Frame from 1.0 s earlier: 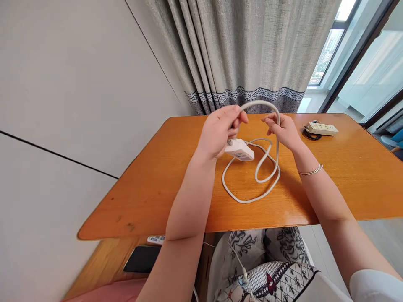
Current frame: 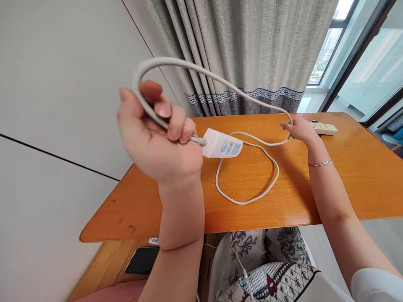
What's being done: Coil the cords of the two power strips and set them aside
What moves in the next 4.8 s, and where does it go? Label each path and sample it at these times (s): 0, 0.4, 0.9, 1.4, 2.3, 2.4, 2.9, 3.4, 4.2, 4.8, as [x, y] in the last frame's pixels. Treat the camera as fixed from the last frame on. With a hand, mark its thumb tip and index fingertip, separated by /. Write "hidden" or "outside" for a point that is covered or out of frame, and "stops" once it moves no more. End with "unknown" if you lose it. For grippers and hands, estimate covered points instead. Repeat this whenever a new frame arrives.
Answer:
white power strip with white cord: [222, 144] [225, 155] [223, 156] [228, 167] [220, 169] [232, 175] [241, 181] [244, 177] [253, 162] [252, 160]
left hand: [112, 89]/[144, 87] [171, 81]/[192, 95] [204, 81]/[221, 98] [253, 107]/[260, 112] [246, 105]/[250, 122] [257, 112]/[257, 140] [259, 110]/[251, 137] [265, 111]/[263, 132] [247, 114]/[239, 143] [244, 112]/[238, 107]
right hand: [280, 124]/[285, 132] [285, 109]/[286, 110] [269, 124]/[264, 121] [254, 156]/[240, 151] [262, 132]/[261, 119] [265, 134]/[266, 109] [282, 116]/[273, 132] [275, 113]/[276, 130] [299, 96]/[293, 115] [290, 100]/[279, 118]

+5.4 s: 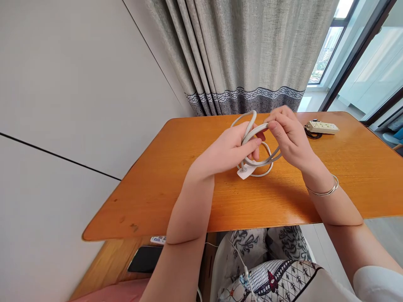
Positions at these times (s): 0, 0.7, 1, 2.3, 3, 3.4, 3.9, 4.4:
white power strip with white cord: [246, 169] [250, 169] [251, 163] [277, 163] [255, 193] [256, 195] [254, 171] [253, 170]
left hand: [272, 142]/[261, 142] [280, 133]/[263, 141] [260, 115]/[265, 129] [242, 142]/[255, 143] [253, 122]/[238, 142] [262, 123]/[242, 138] [256, 104]/[272, 129] [257, 107]/[263, 125]
right hand: [268, 122]/[265, 134] [274, 116]/[270, 138] [317, 88]/[292, 119] unknown

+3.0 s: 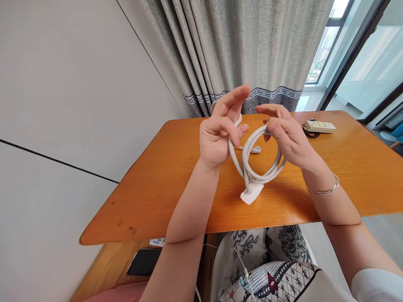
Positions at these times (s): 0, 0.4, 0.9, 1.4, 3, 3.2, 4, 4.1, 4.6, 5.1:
white power strip with white cord: [252, 193] [253, 196] [251, 171] [250, 171] [252, 189] [253, 174] [244, 174] [243, 175] [241, 180] [240, 179]
left hand: [249, 123]/[235, 143] [258, 123]/[239, 139] [252, 105]/[269, 129] [253, 108]/[259, 126] [283, 145]/[288, 146] unknown
right hand: [268, 124]/[266, 143] [264, 127]/[265, 144] [281, 106]/[282, 125] [278, 114]/[270, 128] [295, 96]/[287, 117] [304, 94]/[293, 113] [278, 105]/[269, 117] [274, 108]/[266, 120] [262, 117]/[259, 128] [253, 130]/[261, 114]

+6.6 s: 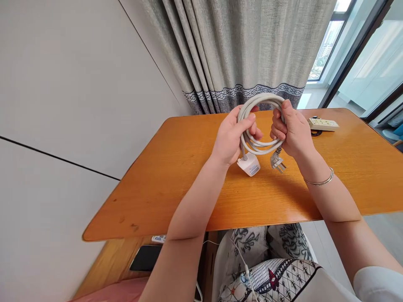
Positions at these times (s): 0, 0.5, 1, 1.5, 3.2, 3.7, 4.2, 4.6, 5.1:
white power strip with white cord: [249, 164] [252, 152] [247, 165] [250, 161] [246, 162] [274, 126] [295, 109] [269, 138] [258, 142]
left hand: [259, 109]/[255, 108] [264, 116]/[258, 106] [267, 132]/[263, 124] [260, 115]/[255, 117] [239, 96]/[235, 110] [207, 88]/[205, 100] [233, 99]/[225, 110] [261, 128]/[254, 134] [249, 103]/[248, 136]
right hand: [288, 88]/[275, 117] [288, 98]/[280, 119] [263, 125]/[267, 140] [269, 126]/[264, 134] [249, 173]/[239, 155] [275, 133]/[279, 119] [297, 115]/[312, 75] [270, 136]/[262, 105] [254, 139]/[248, 141]

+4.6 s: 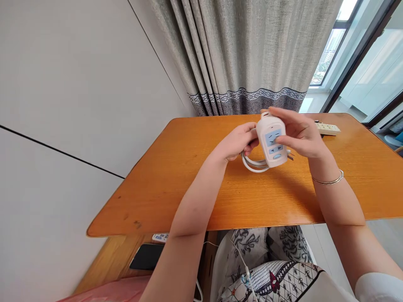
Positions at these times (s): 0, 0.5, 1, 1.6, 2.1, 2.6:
white power strip with white cord: [272, 140] [264, 144] [271, 121] [277, 126] [317, 151] [343, 150]
left hand: [264, 130]/[258, 135] [254, 106]/[252, 137] [258, 112]/[254, 119] [271, 132]/[258, 124] [286, 162]/[284, 152] [270, 170]/[271, 167]
right hand: [274, 138]/[267, 108] [258, 141]/[251, 143] [277, 106]/[261, 117] [278, 113]/[274, 121] [310, 142]/[311, 148] [339, 140]/[336, 142]

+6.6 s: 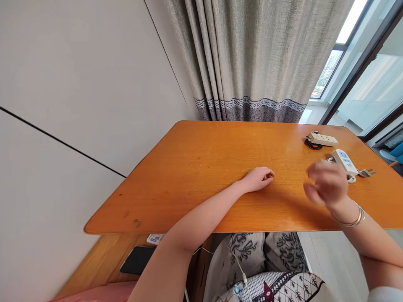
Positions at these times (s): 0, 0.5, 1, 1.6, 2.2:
white power strip with white cord: [345, 162] [343, 159] [304, 163] [355, 160] [371, 161]
left hand: [271, 179]/[274, 178] [271, 179]/[274, 178] [275, 174]/[273, 165] [264, 202]/[261, 187] [259, 180]/[256, 166]

